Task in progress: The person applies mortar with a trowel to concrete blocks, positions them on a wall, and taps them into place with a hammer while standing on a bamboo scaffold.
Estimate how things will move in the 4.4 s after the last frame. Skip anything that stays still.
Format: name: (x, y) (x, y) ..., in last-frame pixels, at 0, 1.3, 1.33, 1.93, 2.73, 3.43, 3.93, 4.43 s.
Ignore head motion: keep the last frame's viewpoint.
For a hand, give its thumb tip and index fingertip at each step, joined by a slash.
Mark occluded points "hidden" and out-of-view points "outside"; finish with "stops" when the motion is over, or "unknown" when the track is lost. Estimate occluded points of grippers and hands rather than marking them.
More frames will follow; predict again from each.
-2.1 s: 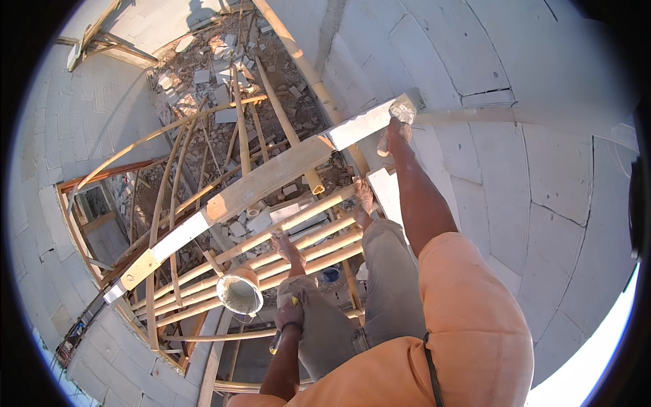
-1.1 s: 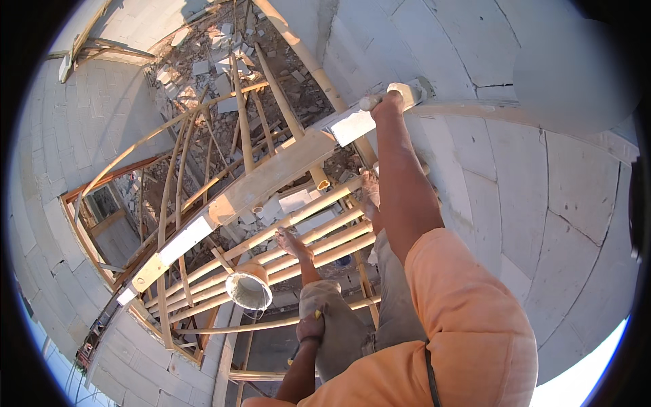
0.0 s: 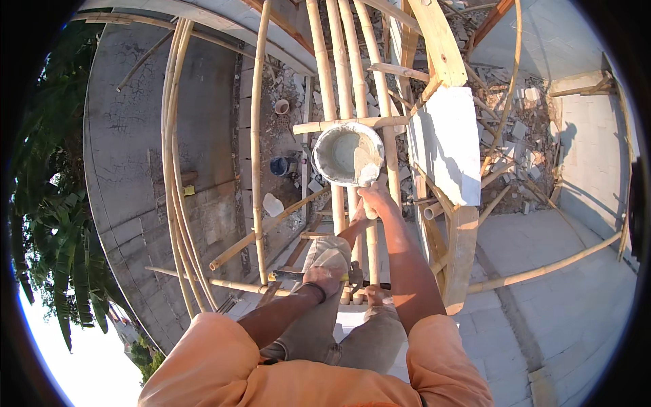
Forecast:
claw hammer with yellow and black handle: (325, 276) hidden hidden (380, 228) (400, 268) (367, 348) (373, 322) (377, 322)
left hand: (338, 280)/(336, 274) (361, 262)/(351, 245) (360, 259)/(350, 243) (398, 240)/(385, 219) (427, 267)/(415, 266) (331, 294)/(333, 270) (343, 269)/(371, 244) (347, 272)/(375, 246)
right hand: (359, 189)/(369, 186) (420, 387)/(415, 384) (421, 386)/(416, 383) (419, 370)/(413, 364) (411, 341)/(430, 322) (370, 337)/(366, 337) (364, 319)/(362, 320) (328, 303)/(329, 306)

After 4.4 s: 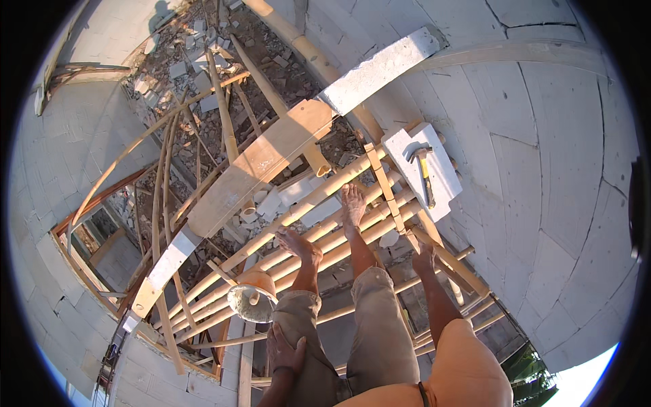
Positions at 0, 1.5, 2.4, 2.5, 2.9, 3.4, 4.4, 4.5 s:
left hand: (305, 341)/(274, 323) (257, 384)/(256, 367) outside/(296, 397) outside/(295, 400) outside outside outside outside
right hand: (416, 253)/(423, 244) (454, 275)/(448, 274) (505, 196)/(497, 194) (505, 203)/(497, 200) (496, 232)/(489, 236) (489, 240)/(481, 241) (508, 217)/(500, 213) (515, 211)/(506, 205)

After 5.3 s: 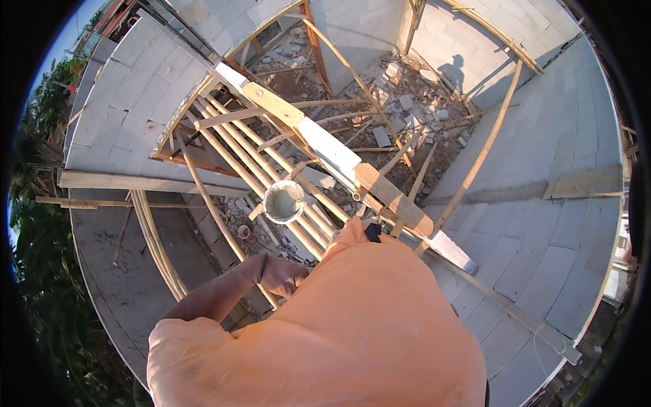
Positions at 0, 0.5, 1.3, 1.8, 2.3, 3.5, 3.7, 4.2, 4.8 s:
left hand: (299, 305)/(308, 296) (287, 290)/(298, 284) (280, 288)/(280, 283) (322, 347)/(317, 339) (320, 297)/(327, 296) (344, 288)/(327, 287) (349, 286)/(333, 283) (411, 236)/(410, 232) (424, 238)/(425, 234)
right hand: (448, 304)/(446, 303) (431, 309)/(430, 309) (416, 321)/(413, 319) (460, 288)/(459, 286) (463, 269)/(461, 267) (393, 303)/(396, 310) (401, 304)/(403, 311) (412, 278)/(410, 279) (433, 252)/(431, 251)

